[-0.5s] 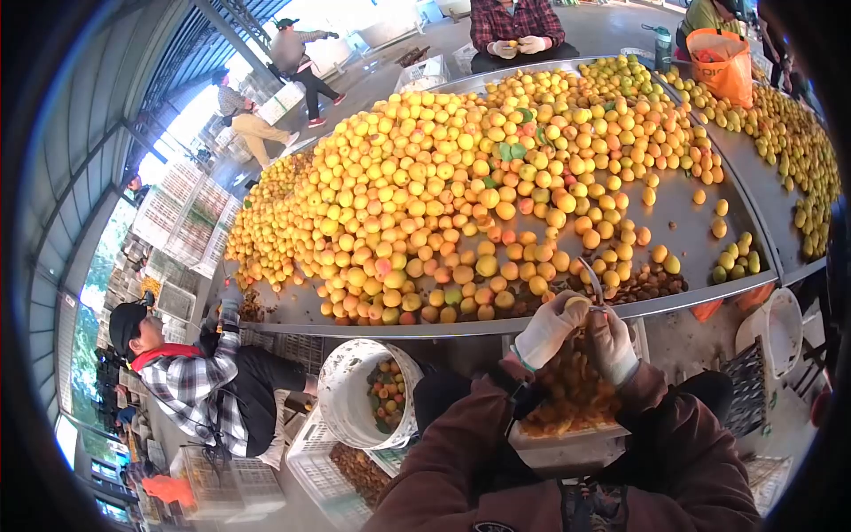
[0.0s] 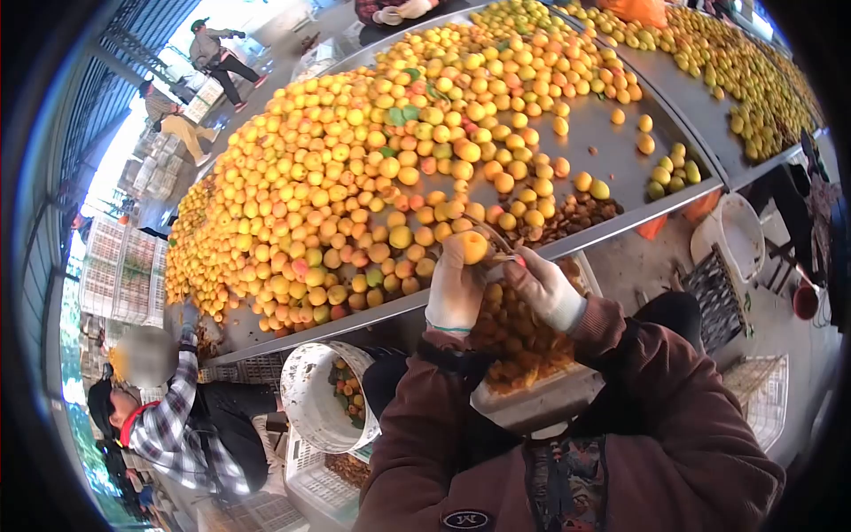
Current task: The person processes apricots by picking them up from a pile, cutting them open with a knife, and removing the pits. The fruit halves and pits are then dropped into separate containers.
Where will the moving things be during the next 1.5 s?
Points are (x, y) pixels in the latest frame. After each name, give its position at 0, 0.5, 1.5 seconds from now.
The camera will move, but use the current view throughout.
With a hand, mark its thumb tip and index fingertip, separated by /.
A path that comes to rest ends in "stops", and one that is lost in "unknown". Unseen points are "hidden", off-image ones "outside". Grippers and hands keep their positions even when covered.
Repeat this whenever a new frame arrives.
small paring knife: (496, 241) (487, 239) (495, 261)
left hand: (448, 241)/(479, 233) (465, 246)/(495, 240) (458, 246)/(481, 242)
right hand: (511, 266)/(504, 267) (505, 282)/(496, 263) (493, 278)/(501, 267)

